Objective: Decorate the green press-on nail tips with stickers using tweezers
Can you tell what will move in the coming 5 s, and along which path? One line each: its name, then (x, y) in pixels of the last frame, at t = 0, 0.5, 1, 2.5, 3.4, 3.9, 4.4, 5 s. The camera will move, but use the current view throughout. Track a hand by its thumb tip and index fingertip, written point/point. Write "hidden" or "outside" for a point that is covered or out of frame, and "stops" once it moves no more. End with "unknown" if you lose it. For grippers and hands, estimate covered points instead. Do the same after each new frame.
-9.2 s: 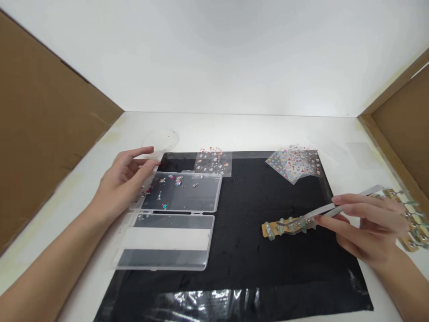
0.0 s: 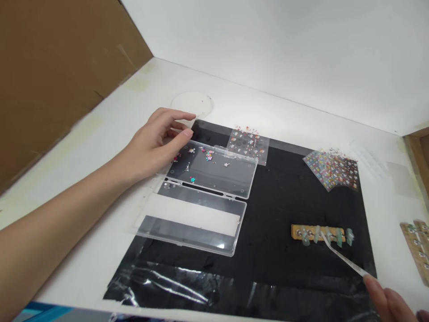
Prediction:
left hand: (190, 131)/(195, 119) (191, 132)/(196, 119) (191, 129)/(197, 120) (174, 112)/(186, 111) (176, 114)/(187, 111) stops

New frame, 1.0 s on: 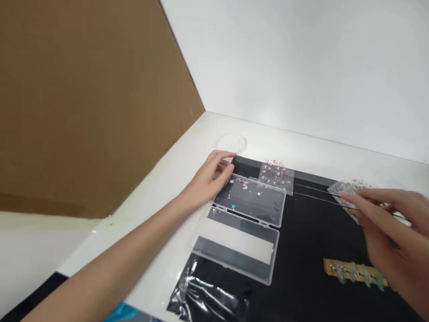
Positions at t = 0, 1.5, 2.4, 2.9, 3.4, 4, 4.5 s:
left hand: (233, 165)/(236, 157) (222, 153)/(228, 150) (224, 155)/(229, 150) stops

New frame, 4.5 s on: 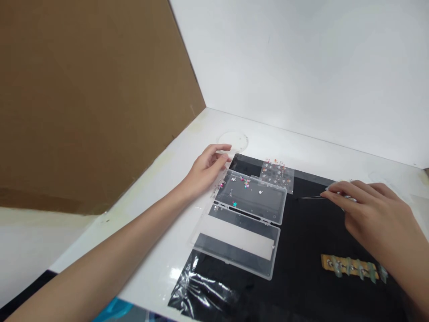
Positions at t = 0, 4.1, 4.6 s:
clear hinged plastic case: (243, 222) (243, 222) (248, 234)

